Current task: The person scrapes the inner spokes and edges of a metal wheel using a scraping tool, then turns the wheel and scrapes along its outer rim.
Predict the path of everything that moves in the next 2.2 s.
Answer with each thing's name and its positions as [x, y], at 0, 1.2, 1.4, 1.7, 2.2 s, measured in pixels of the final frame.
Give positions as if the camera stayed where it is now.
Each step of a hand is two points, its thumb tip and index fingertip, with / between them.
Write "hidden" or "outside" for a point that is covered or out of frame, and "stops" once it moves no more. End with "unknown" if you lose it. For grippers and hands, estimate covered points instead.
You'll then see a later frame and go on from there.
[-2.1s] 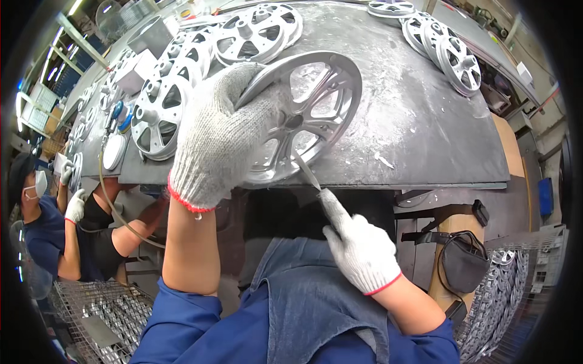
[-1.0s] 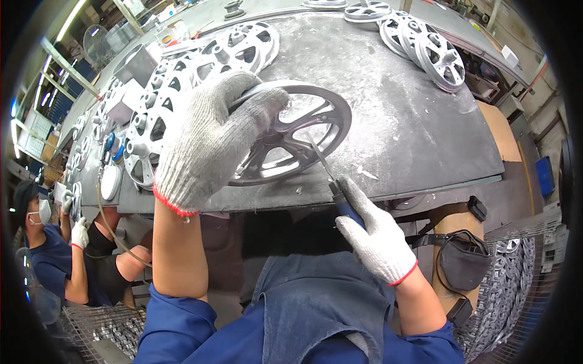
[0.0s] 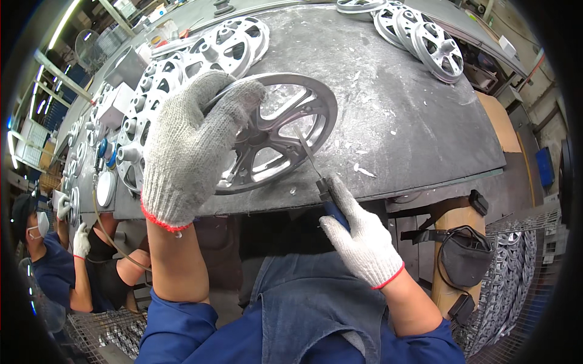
silver spoked metal wheel: [259, 135] [261, 127] [273, 122] [269, 115] [270, 131]
blue-handled scraping tool: [328, 198] [327, 193] [326, 190] [333, 178] [357, 148]
left hand: [252, 94]/[242, 103] [259, 86]/[256, 76] [287, 72]/[267, 66] [288, 58]/[262, 67] [231, 116]/[228, 96]
right hand: [322, 223]/[333, 175] [323, 216]/[329, 176] [321, 210]/[326, 168] [332, 210]/[333, 167] [357, 181]/[356, 121]

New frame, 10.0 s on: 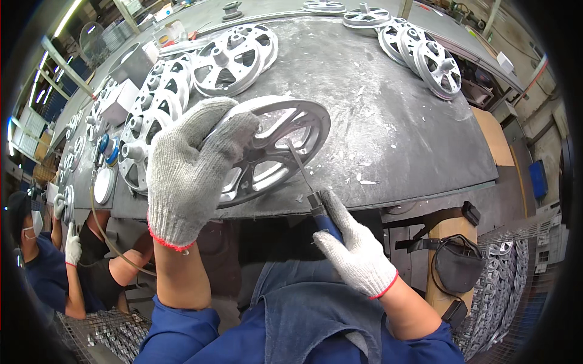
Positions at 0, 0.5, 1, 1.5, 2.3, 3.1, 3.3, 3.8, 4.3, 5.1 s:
silver spoked metal wheel: [255, 152] [255, 155] [250, 146] [265, 123] [285, 123] [281, 118] [281, 118] [283, 118] [282, 123] [303, 108]
blue-handled scraping tool: [320, 213] [313, 216] [342, 176] [338, 156] [344, 161] [329, 164] [338, 169] [332, 171] [325, 176] [381, 136]
left hand: [241, 125]/[239, 115] [243, 133]/[230, 123] [193, 162]/[191, 135] [281, 76]/[261, 83] [304, 74]/[283, 77] [314, 73]/[283, 75] [306, 70]/[283, 76] [315, 71]/[285, 78] [313, 76]/[283, 86] [276, 86]/[271, 88]
right hand: [318, 236]/[327, 190] [312, 245]/[323, 192] [352, 209]/[341, 147] [338, 183]/[340, 137] [344, 187]/[343, 138] [328, 185]/[330, 147] [336, 193]/[335, 147] [329, 204]/[335, 149] [329, 204]/[323, 170] [377, 168]/[373, 111]

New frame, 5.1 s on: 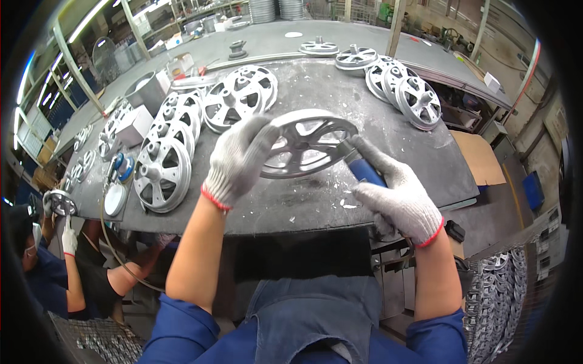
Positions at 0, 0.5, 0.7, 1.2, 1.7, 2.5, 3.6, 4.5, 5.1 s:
silver spoked metal wheel: [299, 146] [283, 152] [287, 148] [279, 148] [279, 152] [251, 156] [267, 160] [306, 141] [306, 138]
blue-handled scraping tool: [359, 167] [320, 178] [310, 195] [300, 203] [290, 214] [273, 212] [299, 221] [322, 196] [317, 202]
left hand: [279, 129]/[275, 129] [336, 148]/[333, 130] [313, 134]/[330, 128] [314, 122]/[318, 113] [298, 127]/[319, 123] [258, 116]/[258, 121] [248, 131]/[253, 135] [306, 115]/[310, 106] [305, 111]/[308, 105]
right hand: [354, 190]/[354, 147] [323, 197]/[318, 158] [312, 215]/[310, 177] [305, 224]/[299, 183] [296, 241]/[290, 192] [290, 238]/[274, 196] [315, 246]/[292, 217] [332, 222]/[317, 186] [322, 227]/[315, 188]

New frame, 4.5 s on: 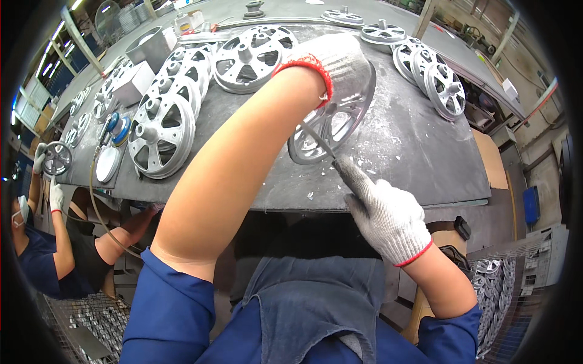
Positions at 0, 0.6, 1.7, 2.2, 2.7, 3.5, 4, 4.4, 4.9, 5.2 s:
silver spoked metal wheel: [332, 109] [331, 106] [333, 120] [350, 144] [344, 140] [312, 147] [336, 143] [364, 112] [369, 105] [365, 102]
blue-handled scraping tool: [346, 173] [340, 179] [345, 253] [341, 242] [335, 224] [322, 237] [333, 228] [368, 195] [389, 160] [385, 168]
left hand: [334, 81]/[339, 72] [333, 77]/[337, 71] [305, 109]/[303, 78] [371, 128]/[366, 98] [388, 110]/[365, 94] [296, 132]/[292, 93] [350, 140]/[348, 81] [406, 78]/[402, 82] stops
right hand: [353, 203]/[342, 161] [342, 207]/[340, 163] [335, 279]/[336, 257] [328, 272]/[342, 242] [328, 242]/[343, 230] [317, 254]/[334, 242] [329, 242]/[332, 244] [361, 214]/[377, 203] [390, 175]/[405, 169] [384, 182]/[399, 175]

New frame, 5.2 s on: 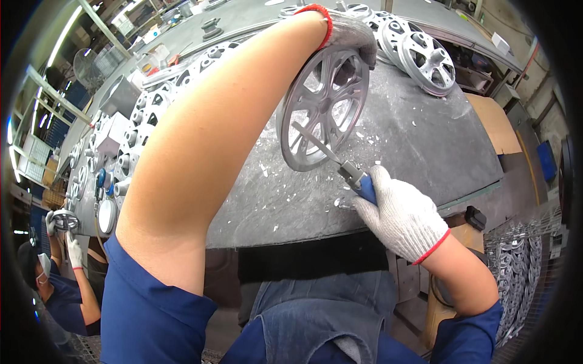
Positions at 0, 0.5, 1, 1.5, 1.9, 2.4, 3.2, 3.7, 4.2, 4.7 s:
silver spoked metal wheel: [325, 106] [325, 104] [330, 104] [328, 103] [315, 116] [229, 197] [224, 189] [230, 188] [212, 191] [201, 198]
blue-handled scraping tool: [358, 181] [360, 177] [347, 198] [362, 176] [326, 222] [291, 251] [314, 240] [292, 242] [300, 242] [293, 243]
left hand: [370, 62]/[363, 68] [366, 66]/[357, 68] [378, 65]/[367, 71] [373, 67]/[367, 69] [348, 73]/[344, 76] [225, 216]/[222, 168] [219, 164]/[218, 153] [229, 161]/[221, 149] [192, 148]/[199, 152] [160, 173]/[173, 167]
right hand: [359, 199]/[378, 184] [357, 196]/[377, 183] [347, 214]/[362, 209] [357, 195]/[378, 183] [322, 238]/[332, 239] [286, 272]/[298, 256] [306, 258]/[315, 250] [285, 262]/[293, 258] [289, 261]/[305, 256] [281, 260]/[301, 247]

